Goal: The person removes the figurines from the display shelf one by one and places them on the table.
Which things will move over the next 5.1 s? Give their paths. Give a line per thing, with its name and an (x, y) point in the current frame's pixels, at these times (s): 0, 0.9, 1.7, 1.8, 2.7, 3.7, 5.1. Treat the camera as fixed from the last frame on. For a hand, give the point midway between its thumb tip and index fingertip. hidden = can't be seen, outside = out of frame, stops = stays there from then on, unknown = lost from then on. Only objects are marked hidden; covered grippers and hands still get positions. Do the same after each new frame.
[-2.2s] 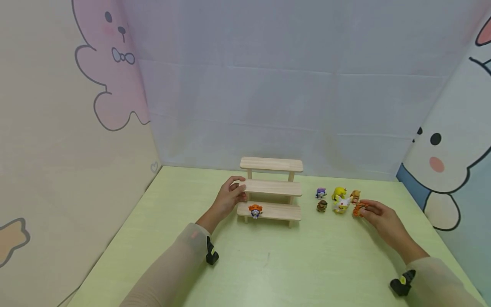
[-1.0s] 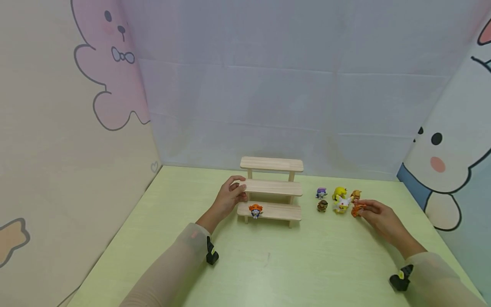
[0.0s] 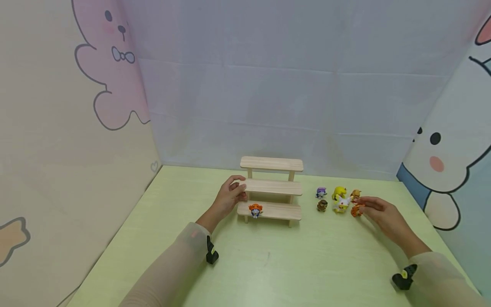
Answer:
right hand: (358, 202) (362, 194) (346, 190) (344, 190) (315, 196) (288, 208) (255, 207)

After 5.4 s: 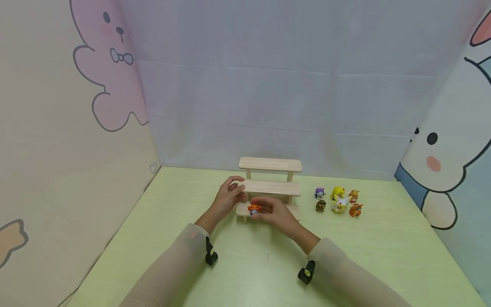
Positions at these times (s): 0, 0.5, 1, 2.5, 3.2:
orange-haired purple figurine: (254, 210) (254, 209) (254, 210) (267, 209) (281, 210)
right hand: (250, 208) (249, 208) (249, 208) (261, 208) (276, 209)

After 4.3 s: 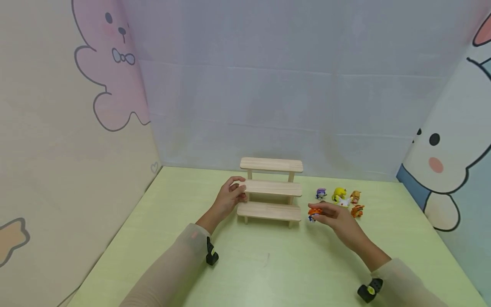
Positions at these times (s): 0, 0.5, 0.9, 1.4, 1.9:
orange-haired purple figurine: (315, 213) (325, 217) (328, 219) stops
right hand: (310, 210) (321, 213) (323, 215) (324, 217) (323, 220)

